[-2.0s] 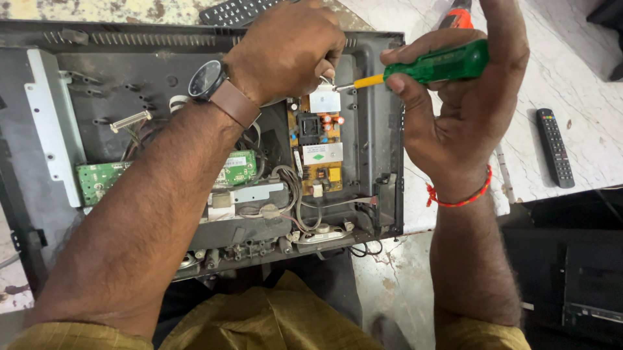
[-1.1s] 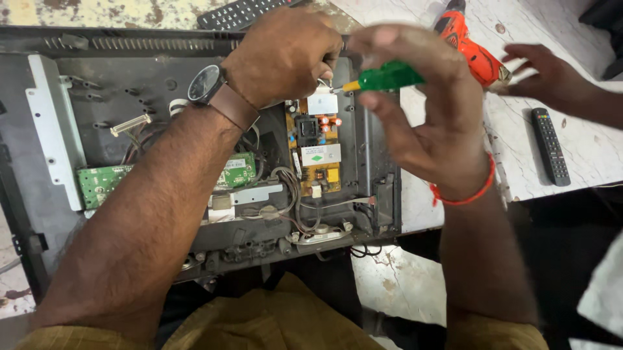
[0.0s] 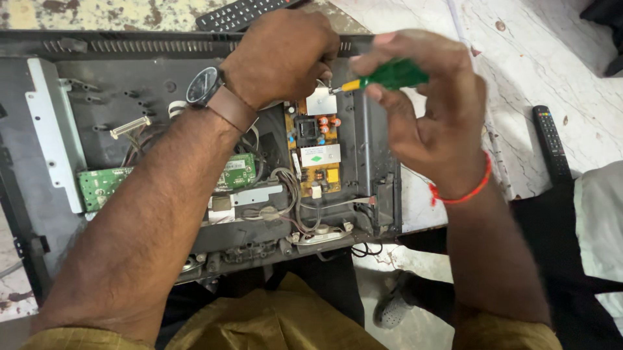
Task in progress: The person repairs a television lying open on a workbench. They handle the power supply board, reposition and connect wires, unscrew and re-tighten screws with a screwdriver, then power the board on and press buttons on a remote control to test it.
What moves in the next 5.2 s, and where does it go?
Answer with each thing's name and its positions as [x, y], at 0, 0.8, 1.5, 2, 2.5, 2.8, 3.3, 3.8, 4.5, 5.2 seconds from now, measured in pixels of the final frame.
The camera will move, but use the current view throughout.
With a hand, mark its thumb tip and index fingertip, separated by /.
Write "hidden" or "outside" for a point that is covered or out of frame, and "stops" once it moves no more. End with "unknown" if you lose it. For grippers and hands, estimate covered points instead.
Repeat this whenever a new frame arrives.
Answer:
green-handled screwdriver: [375, 80] [380, 78] [370, 80] [480, 81] [479, 164] [465, 163] [464, 169] [358, 340] [406, 342] [408, 310]
left hand: [325, 75]/[323, 62] [322, 74]/[320, 63] [325, 76]/[322, 56] [329, 73]/[334, 61] [331, 79]/[333, 72] [327, 80]/[327, 72] [286, 109]/[277, 96] [312, 311]/[325, 298] [277, 275]/[284, 272] [272, 278]/[283, 277]
right hand: [365, 76]/[396, 27] [352, 78]/[398, 34] [359, 86]/[389, 53] [457, 90]/[593, 21] [461, 168]/[469, 164] [450, 166]/[458, 165] [448, 166]/[454, 167] [321, 304]/[328, 299] outside/[417, 344] [418, 310]/[508, 325]

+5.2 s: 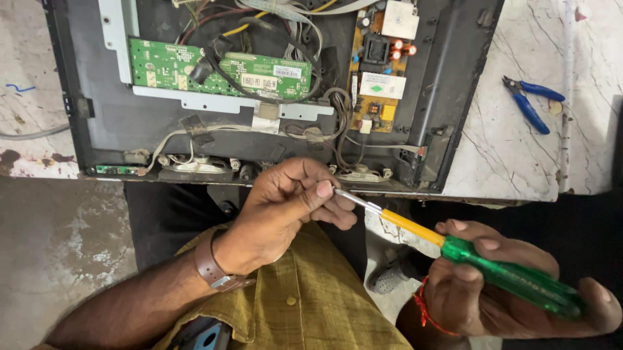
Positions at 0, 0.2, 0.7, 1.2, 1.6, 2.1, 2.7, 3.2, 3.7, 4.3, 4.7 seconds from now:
green-handled screwdriver: [458, 250] [455, 248] [452, 247] [467, 224] [480, 220] [469, 201] [427, 181] [391, 177] [395, 156] [400, 157] [409, 152]
small metal screw: [334, 190] [335, 189] [344, 184] [363, 180] [379, 176] [383, 138] [367, 122] hidden hidden hidden hidden
left hand: [321, 184]/[331, 188] [323, 185]/[332, 189] [332, 183]/[341, 187] [348, 182]/[360, 186] [380, 207]/[377, 174] [349, 205]/[365, 110] [344, 187]/[344, 129] [335, 191]/[349, 118] [327, 194]/[340, 107] [311, 202]/[327, 113] [302, 202]/[319, 119]
right hand: [469, 253]/[582, 282] [469, 252]/[573, 281] [469, 250]/[571, 277] [493, 236]/[584, 243] [515, 232]/[598, 236] [494, 205]/[594, 230] [435, 179]/[521, 184] [373, 180]/[412, 148] [356, 165]/[386, 145] [355, 178]/[389, 156] [352, 175]/[361, 153]

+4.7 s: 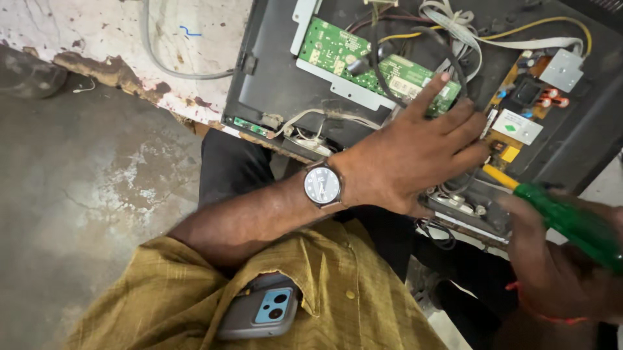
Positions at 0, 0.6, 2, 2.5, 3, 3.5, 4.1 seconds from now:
green-handled screwdriver: [540, 199] [542, 201] [501, 201] outside [597, 210] stops
black power cord: hidden hidden hidden [471, 244] [471, 244] [431, 239] [328, 232]
left hand: [421, 212]/[485, 142] [416, 209]/[478, 142] [447, 217]/[506, 148] [456, 226]/[524, 154] [375, 226]/[398, 186] [322, 215]/[322, 194] [334, 231]/[341, 235]
right hand: [510, 206]/[557, 190] [511, 204]/[526, 191] [545, 207]/[620, 207] outside [542, 283]/[556, 278] [414, 244]/[416, 246] [345, 177]/[338, 173]

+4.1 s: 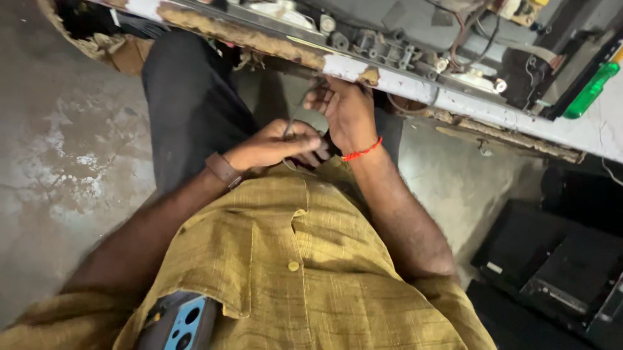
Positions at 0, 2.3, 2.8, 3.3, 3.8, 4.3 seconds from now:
black power cord: [316, 146] [276, 151] [286, 146] [286, 144] [324, 113] [345, 107]
right hand: [329, 65]/[319, 63] [216, 107]/[196, 111] [220, 110]/[203, 109] [196, 107]/[172, 113] [303, 134]/[319, 104] [463, 191]/[460, 161]

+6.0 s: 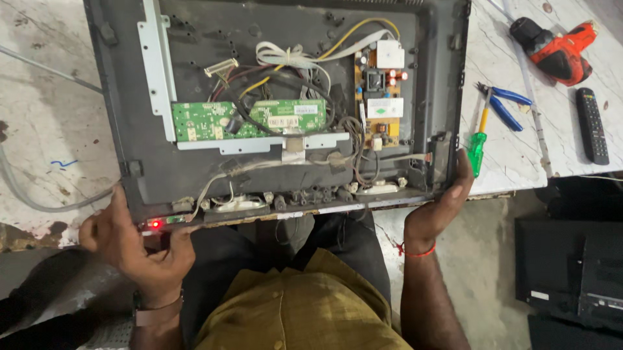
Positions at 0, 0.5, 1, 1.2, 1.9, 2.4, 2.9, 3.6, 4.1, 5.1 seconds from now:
open television casing with circuit boards: [287, 97] [288, 95] [280, 104] [282, 102] [272, 102] [280, 104] stops
left hand: [180, 223]/[117, 187] [192, 228]/[115, 197] [168, 235]/[87, 209] [168, 237]/[84, 210] [147, 249]/[58, 220] [160, 236]/[80, 213] [175, 232]/[96, 212] [157, 252]/[112, 207] outside outside/[40, 305]
right hand: [462, 188]/[463, 152] [455, 200]/[463, 164] [413, 208]/[446, 178] [422, 203]/[453, 177] [422, 210]/[456, 182] [421, 202]/[449, 171] [436, 198]/[458, 166] [446, 231]/[468, 193] [130, 329]/[97, 276] outside

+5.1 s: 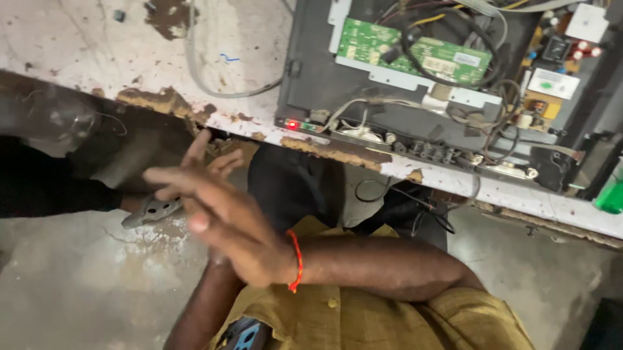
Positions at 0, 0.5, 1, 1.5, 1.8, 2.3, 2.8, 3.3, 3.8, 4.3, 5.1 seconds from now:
left hand: [191, 195]/[203, 148] [202, 167]/[215, 138] [226, 157]/[222, 138] [251, 172]/[247, 144] [259, 192]/[264, 176] [246, 191]/[261, 187] [228, 183]/[243, 160] [246, 190]/[260, 146] [259, 192]/[269, 145] [264, 194]/[271, 143] [266, 196]/[273, 143]
right hand: [197, 225]/[164, 177] [146, 264]/[131, 232] [146, 249]/[133, 221] [244, 193]/[219, 173] [315, 160]/[263, 171] [305, 160]/[261, 179] [246, 202]/[245, 175] [282, 170]/[300, 137] [327, 151]/[354, 120] [331, 137]/[363, 108] [328, 137]/[362, 107]

